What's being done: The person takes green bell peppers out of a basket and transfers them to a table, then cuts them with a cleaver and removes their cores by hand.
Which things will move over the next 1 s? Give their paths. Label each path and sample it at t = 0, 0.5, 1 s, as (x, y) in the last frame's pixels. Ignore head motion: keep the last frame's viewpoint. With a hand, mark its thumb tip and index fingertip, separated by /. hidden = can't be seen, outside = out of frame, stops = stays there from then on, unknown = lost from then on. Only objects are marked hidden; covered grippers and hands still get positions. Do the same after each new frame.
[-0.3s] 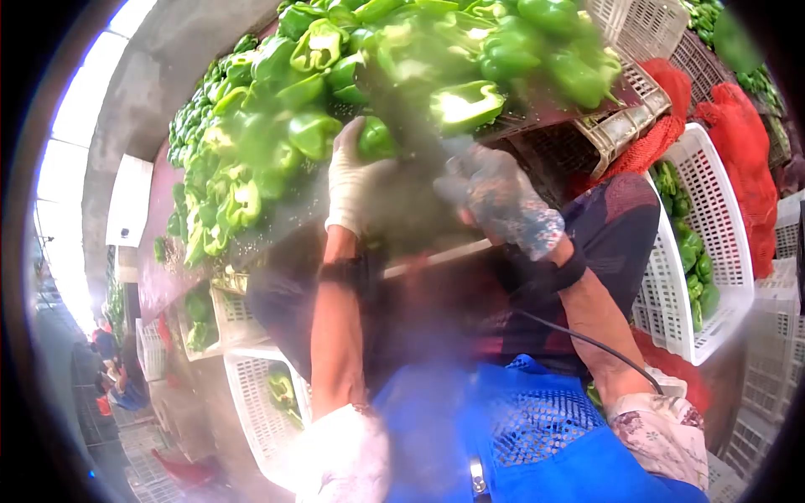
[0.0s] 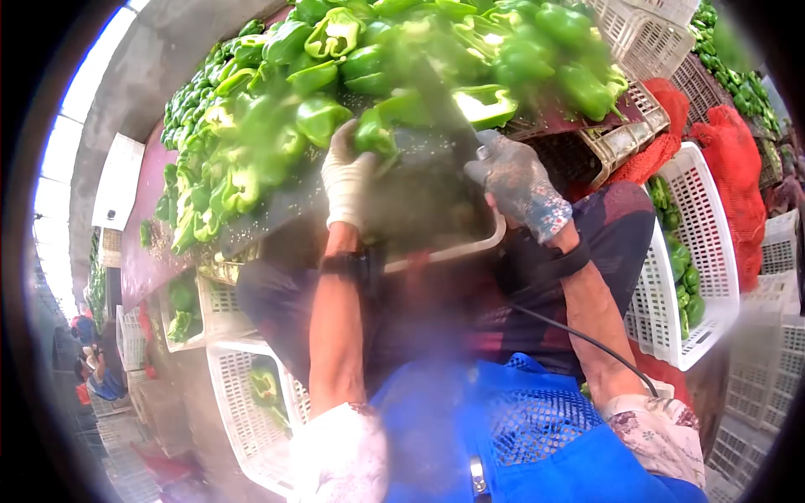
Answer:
cleaver: (440, 107) (409, 119) (411, 90)
green bell pepper: (375, 135) (389, 126) (402, 113)
left hand: (376, 155)/(361, 122) (394, 121)/(366, 104) (418, 119)/(388, 92)
right hand: (466, 173)/(456, 141) (443, 171)/(442, 157) (447, 138)/(448, 128)

